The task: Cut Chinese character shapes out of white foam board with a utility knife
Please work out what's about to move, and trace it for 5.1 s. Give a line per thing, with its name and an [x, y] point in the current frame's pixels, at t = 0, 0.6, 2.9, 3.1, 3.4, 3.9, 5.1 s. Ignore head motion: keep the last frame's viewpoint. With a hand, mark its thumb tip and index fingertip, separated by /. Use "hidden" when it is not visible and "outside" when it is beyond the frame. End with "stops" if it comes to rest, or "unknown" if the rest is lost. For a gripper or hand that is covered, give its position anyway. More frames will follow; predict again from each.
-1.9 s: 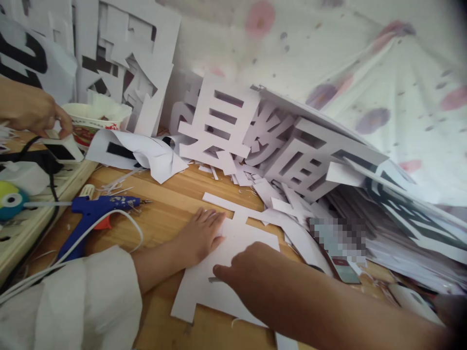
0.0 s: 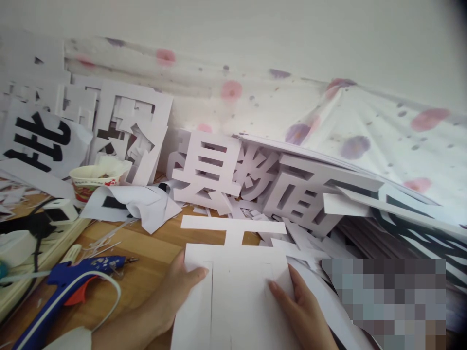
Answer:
white foam board character: [233, 295] [233, 295] [257, 285] [276, 263] [289, 253] [283, 273] [292, 258]
narrow white foam strip: hidden hidden hidden hidden [220, 294] [218, 302] [216, 243]
right hand: [273, 275]/[274, 259] [273, 276]/[273, 259] [301, 271]/[298, 250] [320, 265]/[320, 249] [332, 262]/[336, 250] [327, 264]/[326, 245] [340, 262]/[338, 246]

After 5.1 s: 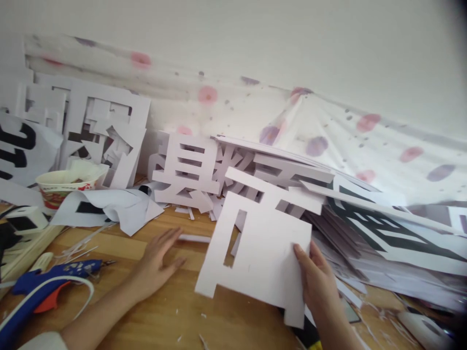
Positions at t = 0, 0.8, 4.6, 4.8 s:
white foam board character: [261, 245] [212, 224] hidden [223, 236]
yellow and black utility knife: [309, 336] [275, 285] [237, 287] [238, 286]
left hand: [185, 252]/[185, 230] [204, 277]/[216, 265] unknown
right hand: [296, 243]/[298, 231] [271, 284]/[271, 274] [241, 294]/[232, 295] [242, 289]/[233, 301]

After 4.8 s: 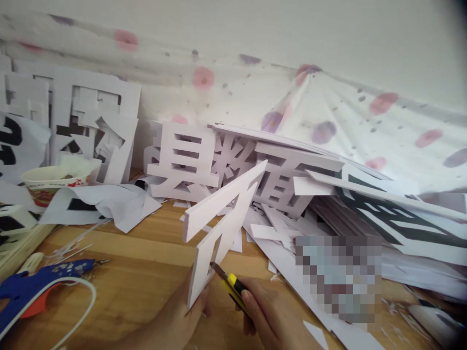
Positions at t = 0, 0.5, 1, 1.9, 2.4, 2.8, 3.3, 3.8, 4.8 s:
yellow and black utility knife: [238, 288] [234, 292] [235, 293] [235, 289] [233, 295] [241, 301] [235, 301] [240, 304] [235, 293]
left hand: [206, 287]/[214, 270] [205, 287]/[210, 261] [208, 288]/[214, 272] [206, 289]/[206, 253] [207, 290]/[205, 255] [204, 281]/[213, 278] [206, 290]/[209, 257] [204, 289]/[204, 256] [203, 289]/[205, 253]
right hand: [242, 290]/[234, 301] [238, 296]/[232, 304] [238, 300]/[231, 301] [239, 298]/[229, 290] [238, 306]/[227, 290] [242, 310]/[231, 282] [240, 311]/[228, 283] [244, 314]/[235, 286] [235, 300]/[228, 303]

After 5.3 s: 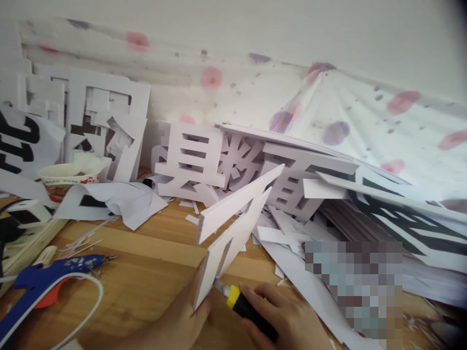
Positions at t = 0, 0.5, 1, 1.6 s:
left hand: [213, 291]/[216, 261] [212, 288]/[221, 275] [213, 283]/[221, 280] [214, 289]/[220, 270]

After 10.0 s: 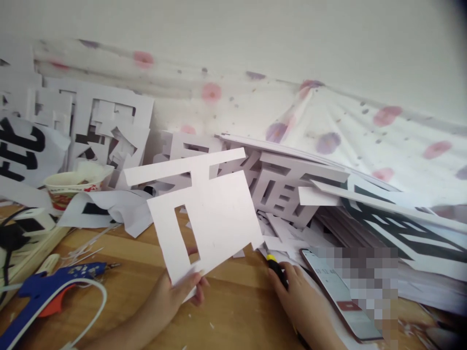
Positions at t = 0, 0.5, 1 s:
white foam board character: [204, 216] [220, 229] [234, 233]
yellow and black utility knife: [277, 269] [284, 309] [284, 309]
left hand: [201, 270]/[198, 246] [205, 289]/[205, 255] [205, 280]/[210, 264]
right hand: [273, 266]/[278, 268] [274, 267]/[268, 254] [292, 257]/[287, 244]

